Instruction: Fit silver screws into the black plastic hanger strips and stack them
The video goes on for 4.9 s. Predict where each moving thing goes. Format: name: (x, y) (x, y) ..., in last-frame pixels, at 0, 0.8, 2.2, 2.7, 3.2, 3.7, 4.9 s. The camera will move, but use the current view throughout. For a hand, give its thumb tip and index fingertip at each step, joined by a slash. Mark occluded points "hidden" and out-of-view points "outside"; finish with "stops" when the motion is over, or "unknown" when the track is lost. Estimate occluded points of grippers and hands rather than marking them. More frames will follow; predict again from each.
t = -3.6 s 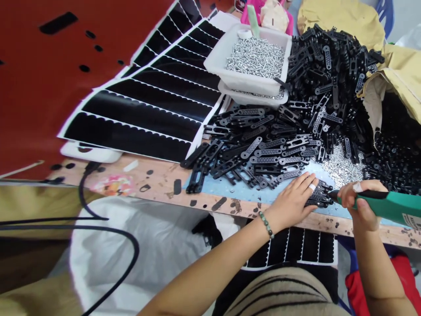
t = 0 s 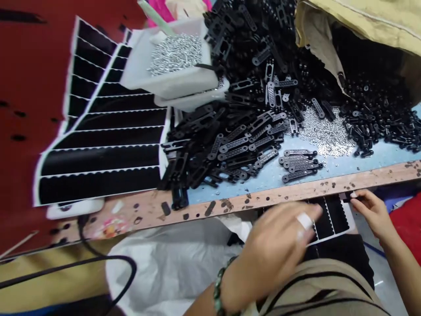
sheet of black stickers: (326, 219) (326, 219) (295, 210) (306, 210) (306, 218) (310, 232) (310, 232)
left hand: (298, 219)/(309, 202) (283, 199)/(290, 185) (305, 232)/(321, 222) (336, 255)/(338, 249) (338, 221)/(343, 209) (338, 202)/(343, 197) (290, 183)/(297, 171)
right hand: (349, 199)/(350, 197) (294, 175)/(296, 177) (346, 196)/(344, 197) (355, 196)/(356, 191) (364, 184)/(354, 188) (334, 214)/(350, 185) (304, 166)/(309, 162)

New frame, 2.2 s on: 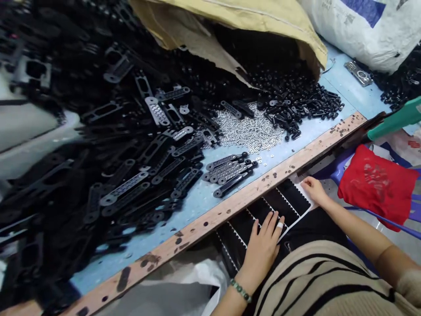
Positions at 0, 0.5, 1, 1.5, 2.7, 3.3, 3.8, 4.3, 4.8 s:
sheet of black stickers: (263, 221) (273, 216) (274, 223) (278, 234) stops
left hand: (272, 238)/(284, 220) (302, 242)/(305, 235) (296, 210)/(297, 197) (266, 197)/(276, 189) (220, 203)/(224, 187) (163, 216)/(184, 192) (169, 220)/(175, 193) (210, 208)/(212, 192) (212, 204)/(215, 188)
right hand: (302, 183)/(301, 185) (309, 179)/(309, 174) (312, 165)/(306, 173) (275, 209)/(279, 175) (234, 177)/(239, 170) (202, 185)/(206, 184) (207, 177)/(211, 175) (212, 176)/(219, 176) (220, 178)/(225, 172)

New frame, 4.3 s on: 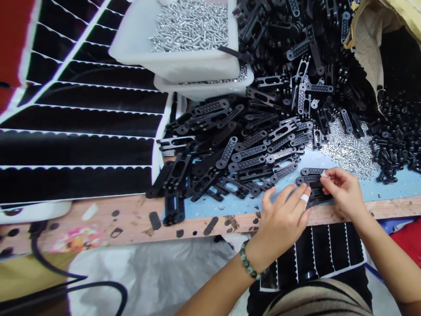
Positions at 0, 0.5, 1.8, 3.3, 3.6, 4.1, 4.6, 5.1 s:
black plastic hanger strip: hidden hidden hidden hidden hidden (325, 200) (329, 223) (336, 233)
small batch of black hanger strips: (315, 185) (315, 185) (315, 185) (317, 186) (320, 189) (326, 216) stops
left hand: (308, 207)/(313, 192) (309, 203)/(315, 188) (309, 204)/(314, 187) (305, 205)/(313, 187) (306, 205)/(314, 187) (311, 204)/(313, 183) (325, 228)/(326, 207) (335, 240)/(337, 219)
right hand: (320, 178)/(322, 180) (319, 180)/(325, 177) (326, 185)/(322, 187) (325, 181)/(323, 183) (330, 183)/(325, 178) (340, 202)/(331, 197) (347, 228)/(335, 222) (352, 231)/(344, 232)

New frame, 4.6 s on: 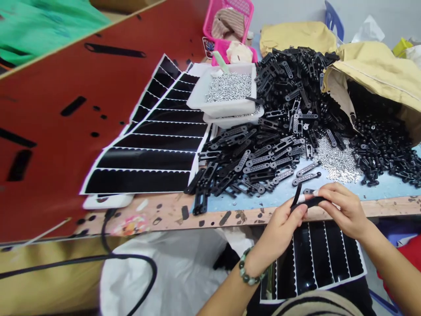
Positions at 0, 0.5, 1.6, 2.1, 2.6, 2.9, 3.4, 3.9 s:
pale green thread snips: (220, 63) (220, 63) (220, 63) (209, 46) (219, 92) (310, 179) (324, 223) (327, 226)
black plastic hanger strip: (310, 203) (317, 212) (176, 200) (179, 14) (165, 83) (279, 192) (304, 228) (308, 235)
left hand: (306, 204)/(311, 197) (314, 214)/(321, 206) (198, 193)/(199, 183) (203, 11)/(199, 10) (195, 72)/(201, 85) (295, 199)/(293, 195) (304, 240)/(306, 246) (309, 244)/(307, 252)
right hand: (322, 204)/(312, 198) (327, 208)/(321, 207) (246, 105)/(244, 102) unknown

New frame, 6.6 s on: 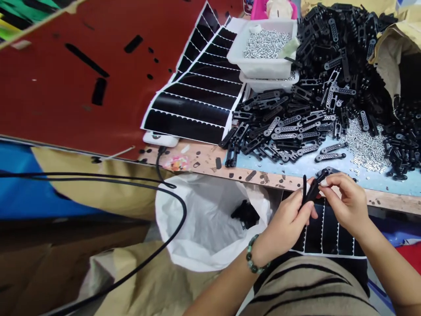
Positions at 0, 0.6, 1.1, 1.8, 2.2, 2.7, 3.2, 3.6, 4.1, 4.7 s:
sheet of black stickers: (322, 230) (322, 230) (322, 230) (322, 230) (322, 230) (322, 230) (322, 230) (322, 230) (315, 217) (312, 216)
black plastic hanger strip: (314, 187) (320, 192) (334, 162) hidden hidden hidden hidden hidden hidden hidden
small batch of black hanger strips: (336, 175) (336, 175) (336, 175) (336, 175) (338, 164) (331, 168) (329, 170) (336, 167) stops
left hand: (313, 202)/(318, 184) (319, 204)/(325, 201) (319, 172)/(324, 163) (352, 166)/(343, 119) (336, 164)/(338, 137) (317, 172)/(320, 163) (317, 170)/(323, 161) (320, 173)/(326, 160) (347, 225)/(356, 222) (343, 239)/(359, 223)
right hand: (326, 187)/(323, 190) (327, 192)/(324, 181) (348, 165)/(342, 161) (370, 165)/(369, 162) (351, 151)/(350, 153) (329, 157)/(326, 160) (331, 159)/(331, 154) (376, 189)/(372, 181) (358, 219)/(363, 209) (360, 240)/(360, 233)

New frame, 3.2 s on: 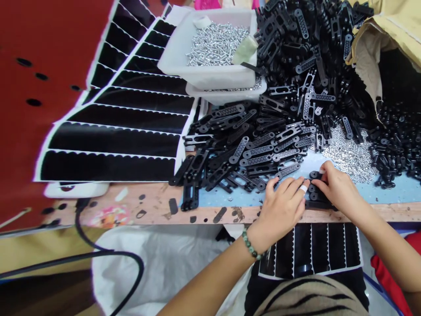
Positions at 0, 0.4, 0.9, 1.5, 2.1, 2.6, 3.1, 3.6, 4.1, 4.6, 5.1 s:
sheet of black stickers: (311, 250) (311, 250) (310, 239) (306, 236) (305, 232) (302, 232) (302, 231) (305, 248) stops
left hand: (305, 198)/(311, 185) (308, 202)/(314, 185) (343, 246)/(352, 240) (340, 260)/(355, 240) (354, 256)/(354, 252) (344, 243)/(353, 224) (346, 245)/(350, 223) (377, 227)/(384, 241) (322, 205)/(330, 191) (300, 195)/(316, 182) (300, 195)/(316, 183)
right hand: (319, 179)/(319, 174) (371, 211)/(366, 202) (354, 233)/(358, 220) (357, 256)/(357, 246) (368, 244)/(364, 235) (347, 235)/(347, 227) (356, 220)/(351, 224) (362, 248)/(365, 239) (361, 211)/(364, 216) (338, 173)/(339, 181) (331, 173)/(333, 183)

